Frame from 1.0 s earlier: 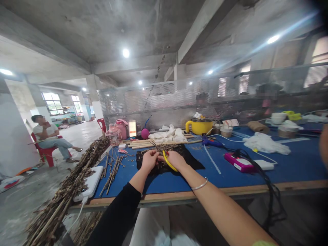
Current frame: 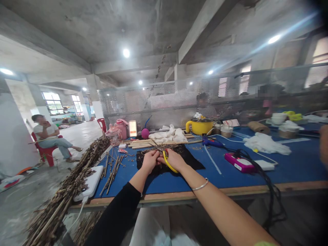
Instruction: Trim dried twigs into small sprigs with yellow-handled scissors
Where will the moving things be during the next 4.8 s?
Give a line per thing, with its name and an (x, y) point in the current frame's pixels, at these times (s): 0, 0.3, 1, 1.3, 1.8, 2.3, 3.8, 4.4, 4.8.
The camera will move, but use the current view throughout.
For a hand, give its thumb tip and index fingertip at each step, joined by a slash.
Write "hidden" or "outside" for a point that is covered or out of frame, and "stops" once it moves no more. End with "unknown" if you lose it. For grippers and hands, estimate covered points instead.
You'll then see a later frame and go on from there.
yellow-handled scissors: (165, 158) (165, 158) (164, 156) (165, 157) (165, 157) (165, 157) (166, 158) (167, 147) (167, 152)
left hand: (161, 151)/(162, 155) (160, 152)/(161, 154) (159, 151)/(160, 153) (159, 151)/(162, 152) (159, 152)/(162, 154) (159, 152)/(161, 156) (159, 152)/(162, 156) (156, 144)/(158, 143) (156, 147)/(158, 146)
right hand: (159, 159)/(166, 154) (159, 159)/(166, 155) (159, 157)/(166, 155) (160, 160)/(166, 155) (160, 159)/(166, 156) (160, 158)/(166, 157) (160, 158)/(167, 157) (161, 149)/(166, 149) (159, 153)/(163, 151)

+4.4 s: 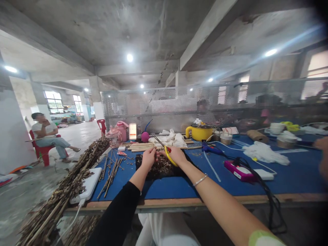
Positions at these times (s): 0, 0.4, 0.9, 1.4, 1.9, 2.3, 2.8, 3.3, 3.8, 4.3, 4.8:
yellow-handled scissors: (167, 151) (166, 157) (165, 160) stops
left hand: (156, 148)/(158, 147) (156, 151)/(158, 150) (160, 153)/(160, 153) (160, 153)/(161, 154) (159, 152)/(159, 156) (158, 154)/(159, 156) (160, 155)/(158, 155) (159, 155)/(156, 157) (158, 154)/(157, 154) (158, 154)/(160, 153) (160, 154)/(162, 157)
right hand: (161, 153)/(166, 153) (159, 157)/(163, 155) (158, 162)/(162, 156) (158, 162)/(164, 157) (158, 163)/(164, 160) (158, 162)/(163, 161) (158, 164)/(165, 158) (157, 163)/(164, 160) (158, 161)/(164, 161) (158, 161)/(164, 158) (158, 164)/(164, 156)

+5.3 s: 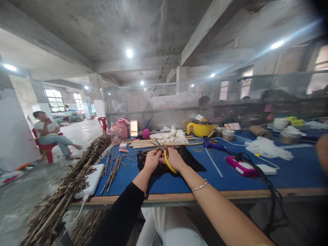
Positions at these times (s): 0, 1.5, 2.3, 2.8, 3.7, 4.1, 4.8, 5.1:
left hand: (162, 151)/(164, 155) (157, 151)/(158, 149) (159, 150)/(163, 151) (160, 151)/(162, 151) (159, 151)/(161, 150) stops

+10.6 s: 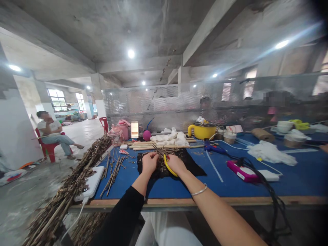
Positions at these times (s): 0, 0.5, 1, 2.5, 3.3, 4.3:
yellow-handled scissors: (166, 161) (167, 149) (166, 159) stops
right hand: (166, 159)/(166, 160) (162, 150)/(167, 149) (160, 162)/(165, 153) (158, 161)/(165, 158) stops

